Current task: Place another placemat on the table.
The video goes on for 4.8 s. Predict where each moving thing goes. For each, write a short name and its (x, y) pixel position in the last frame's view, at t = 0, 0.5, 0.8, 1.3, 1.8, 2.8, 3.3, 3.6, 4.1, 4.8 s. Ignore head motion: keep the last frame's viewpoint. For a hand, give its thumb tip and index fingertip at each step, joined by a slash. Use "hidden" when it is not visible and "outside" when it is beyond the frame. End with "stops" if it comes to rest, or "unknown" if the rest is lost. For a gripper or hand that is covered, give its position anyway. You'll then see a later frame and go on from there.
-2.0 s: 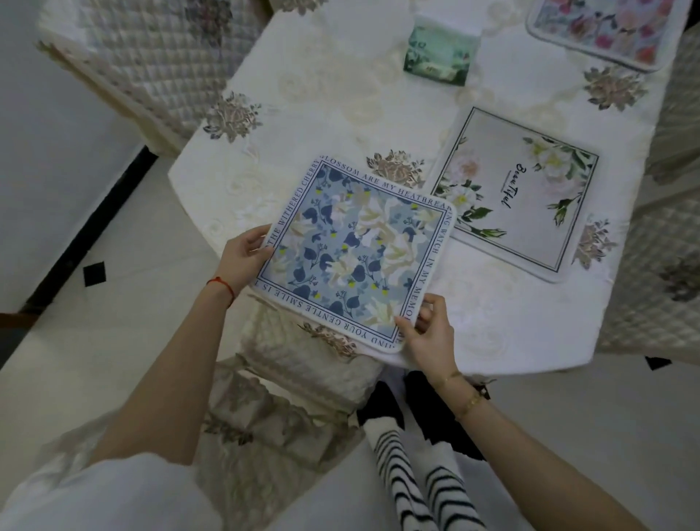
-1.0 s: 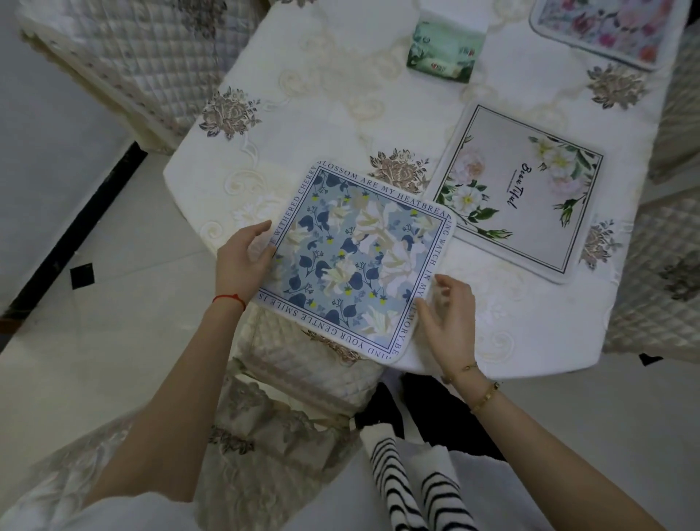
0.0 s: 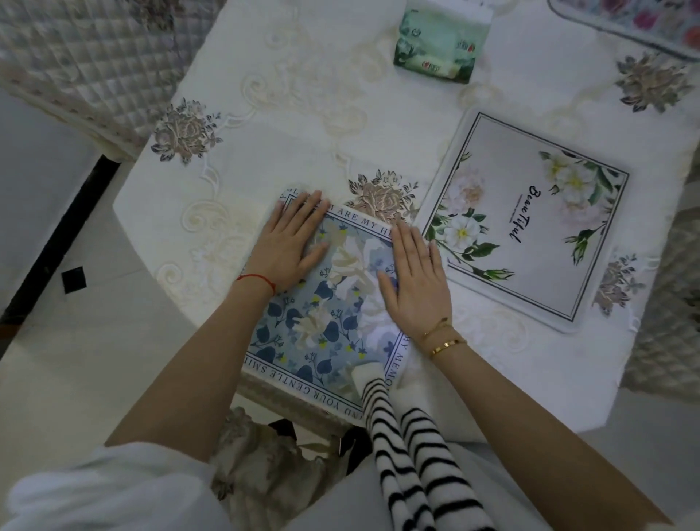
left hand: (325, 241)/(323, 201) (305, 280)/(295, 237) (279, 293)/(264, 248) (278, 350)/(268, 301) (284, 322)/(274, 275) (330, 258)/(323, 208) (274, 284)/(255, 235) (274, 330)/(262, 284) (264, 356)/(251, 308) (266, 363)/(238, 311)
right hand: (384, 268)/(401, 229) (338, 294)/(359, 252) (357, 317)/(385, 276) (307, 374)/(325, 326) (375, 341)/(403, 300) (379, 290)/(408, 246) (391, 323)/(425, 282) (339, 357)/(365, 307) (348, 380)/(375, 332) (378, 408)/(397, 358)

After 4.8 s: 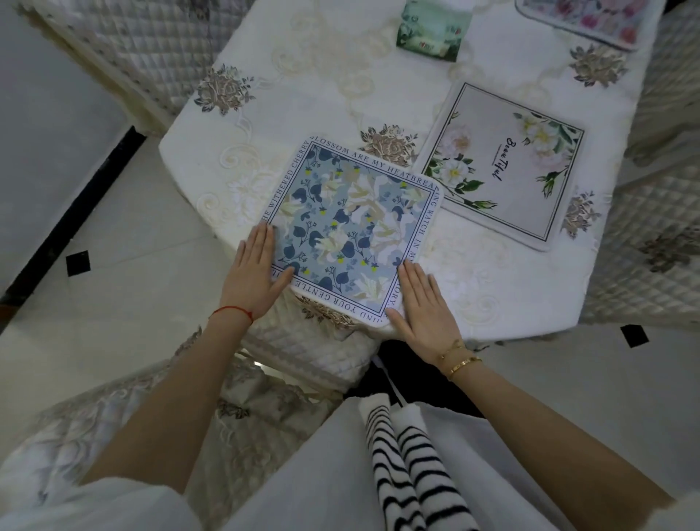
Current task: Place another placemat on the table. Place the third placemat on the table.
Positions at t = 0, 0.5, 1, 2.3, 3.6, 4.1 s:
left hand: (294, 266)/(269, 226) (380, 294)/(372, 271) (637, 398)/(614, 361) outside outside outside
right hand: (388, 305)/(404, 266) (506, 327)/(508, 308) outside outside outside outside

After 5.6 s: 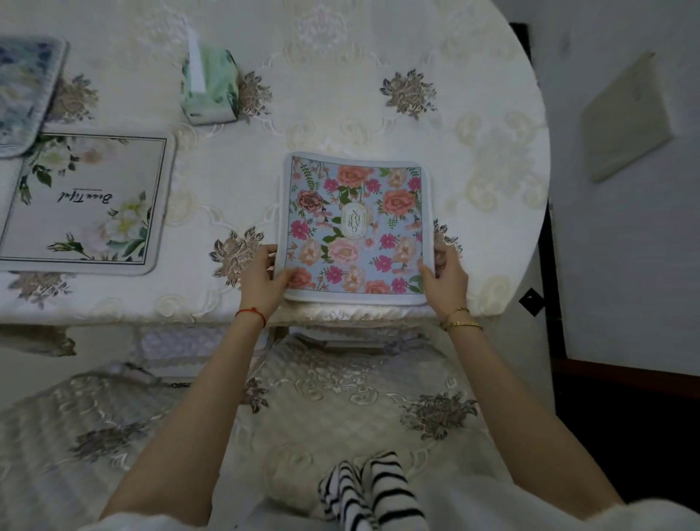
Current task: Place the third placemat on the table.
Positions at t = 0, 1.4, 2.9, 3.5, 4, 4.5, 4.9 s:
placemat with pink roses: (354, 224) (638, 398) outside outside outside outside outside
left hand: (295, 268)/(283, 254) (530, 435)/(539, 412) (687, 43)/(683, 25) outside outside outside outside
right hand: (423, 266)/(431, 253) outside outside outside outside outside outside

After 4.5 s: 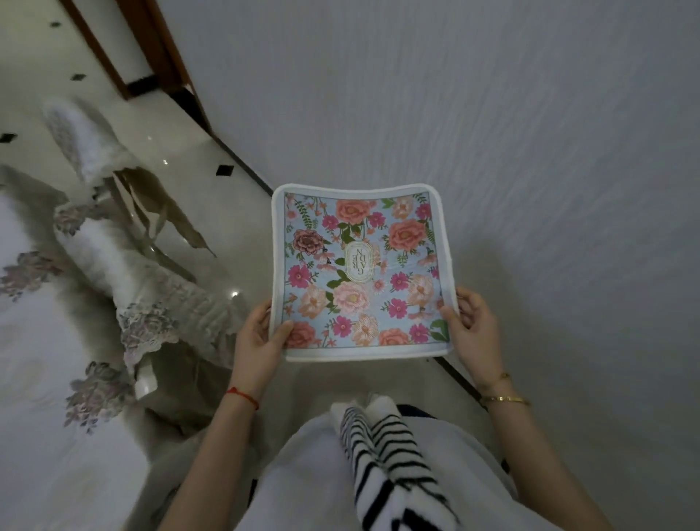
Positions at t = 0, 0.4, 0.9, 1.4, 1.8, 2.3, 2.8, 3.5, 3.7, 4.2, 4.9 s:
placemat with pink roses: (361, 266) (297, 188) (186, 106) (87, 69) (23, 72) outside outside outside outside stops
left hand: (291, 321)/(283, 298) (256, 244)/(243, 229) (157, 147)/(143, 136) (82, 103)/(59, 90) (54, 94)/(29, 96) (4, 138)/outside outside outside outside outside outside
right hand: (441, 306)/(444, 293) (370, 196)/(368, 184) (255, 106)/(253, 100) (151, 56)/(144, 49) (71, 38)/(61, 37) outside outside outside outside outside outside

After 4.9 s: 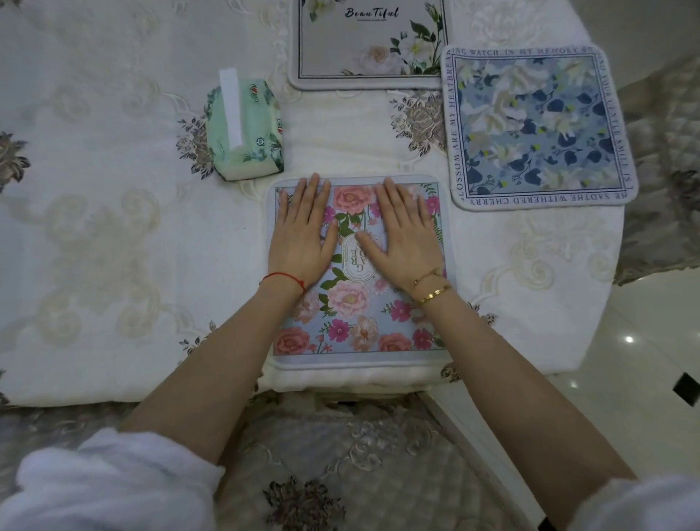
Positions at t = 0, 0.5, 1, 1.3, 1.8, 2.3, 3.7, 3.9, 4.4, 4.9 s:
left hand: (331, 220)/(322, 183) (333, 257)/(320, 218) (311, 295)/(280, 253) (328, 325)/(302, 283) (313, 346)/(286, 301) (332, 283)/(314, 242) (311, 229)/(286, 190) (324, 249)/(307, 208) (313, 286)/(295, 246) (341, 342)/(318, 298)
right hand: (360, 231)/(383, 188) (368, 259)/(390, 215) (395, 299)/(425, 249) (362, 324)/(385, 274) (421, 343)/(444, 300) (369, 279)/(389, 239) (388, 220)/(422, 181) (371, 244)/(393, 201) (402, 281)/(425, 237) (351, 341)/(369, 293)

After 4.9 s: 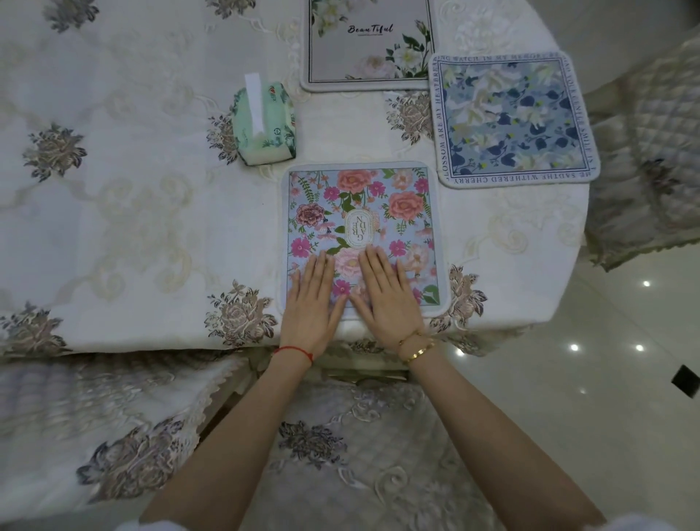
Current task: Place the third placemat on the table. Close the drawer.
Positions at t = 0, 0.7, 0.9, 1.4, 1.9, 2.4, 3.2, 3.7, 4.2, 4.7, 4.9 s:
left hand: (343, 293)/(324, 258) (311, 324)/(292, 285) (313, 339)/(306, 302) (314, 420)/(311, 382) (427, 499)/(424, 459) outside outside outside outside outside outside
right hand: (352, 292)/(367, 255) (434, 317)/(455, 281) (441, 338)/(452, 305) (507, 431)/(516, 388) outside/(655, 511) outside outside outside outside outside outside

